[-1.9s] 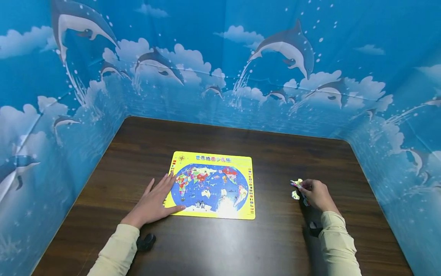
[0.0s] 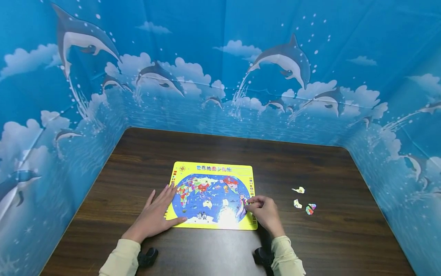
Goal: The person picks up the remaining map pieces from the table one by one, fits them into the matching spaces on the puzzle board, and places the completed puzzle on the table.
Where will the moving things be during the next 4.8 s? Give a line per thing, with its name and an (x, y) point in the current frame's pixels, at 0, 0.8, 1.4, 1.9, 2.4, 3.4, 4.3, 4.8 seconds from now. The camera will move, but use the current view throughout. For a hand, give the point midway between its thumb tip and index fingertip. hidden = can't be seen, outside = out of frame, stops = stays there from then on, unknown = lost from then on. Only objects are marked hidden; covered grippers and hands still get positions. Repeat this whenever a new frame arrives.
right hand: (242, 206) (240, 206) (240, 207) (237, 211) (235, 210) (236, 209) (261, 202) (282, 195)

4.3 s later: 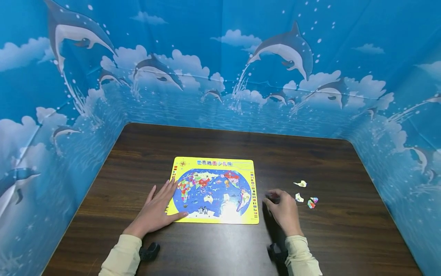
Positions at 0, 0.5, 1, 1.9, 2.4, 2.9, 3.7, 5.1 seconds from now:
right hand: (262, 197) (283, 190) (295, 193) (302, 186) (300, 186) (299, 186) (294, 184) (290, 178)

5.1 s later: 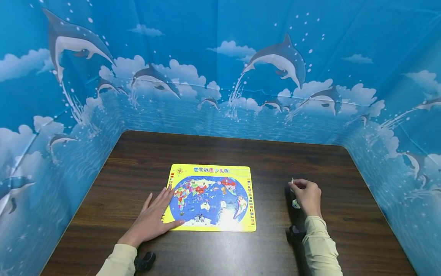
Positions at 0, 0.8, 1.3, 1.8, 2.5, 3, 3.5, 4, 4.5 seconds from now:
pale yellow map piece with thin tail: (292, 182) (285, 187) (275, 186) (262, 190) (248, 200) (246, 202) (245, 202) stops
right hand: (287, 183) (283, 188) (273, 188) (259, 191) (244, 201) (242, 203) (241, 203) (241, 204) (237, 203)

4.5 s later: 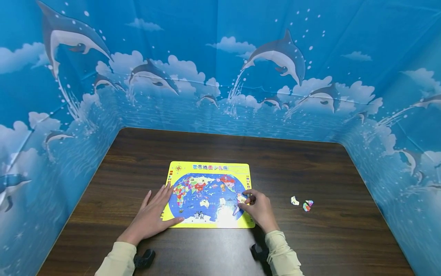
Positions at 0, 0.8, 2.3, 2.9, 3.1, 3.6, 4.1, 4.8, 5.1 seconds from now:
right hand: (236, 200) (238, 200) (237, 199) (238, 199) (237, 199) (238, 199) (236, 199) (267, 196) (286, 199)

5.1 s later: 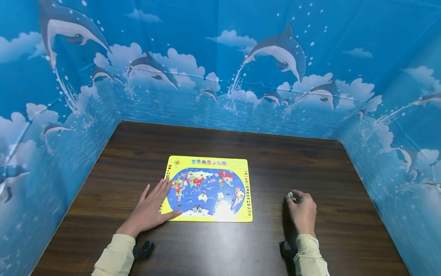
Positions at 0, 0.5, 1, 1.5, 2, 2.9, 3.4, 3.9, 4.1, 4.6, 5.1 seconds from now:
cream Australia-shaped map piece: (291, 195) (291, 196) (290, 195) (291, 195) (291, 195) (271, 179) (248, 174) (227, 176) (222, 179) (207, 188) (201, 195)
right hand: (284, 194) (287, 198) (286, 197) (287, 197) (286, 196) (267, 180) (243, 174) (223, 177) (220, 179) (202, 185) (195, 193)

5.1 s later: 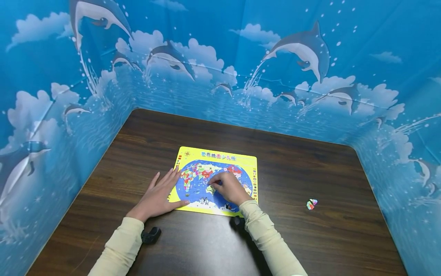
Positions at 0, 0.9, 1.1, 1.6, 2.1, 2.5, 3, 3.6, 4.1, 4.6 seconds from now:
right hand: (204, 186) (203, 188) (203, 188) (203, 189) (212, 186) (235, 181) (292, 187) (308, 203) stops

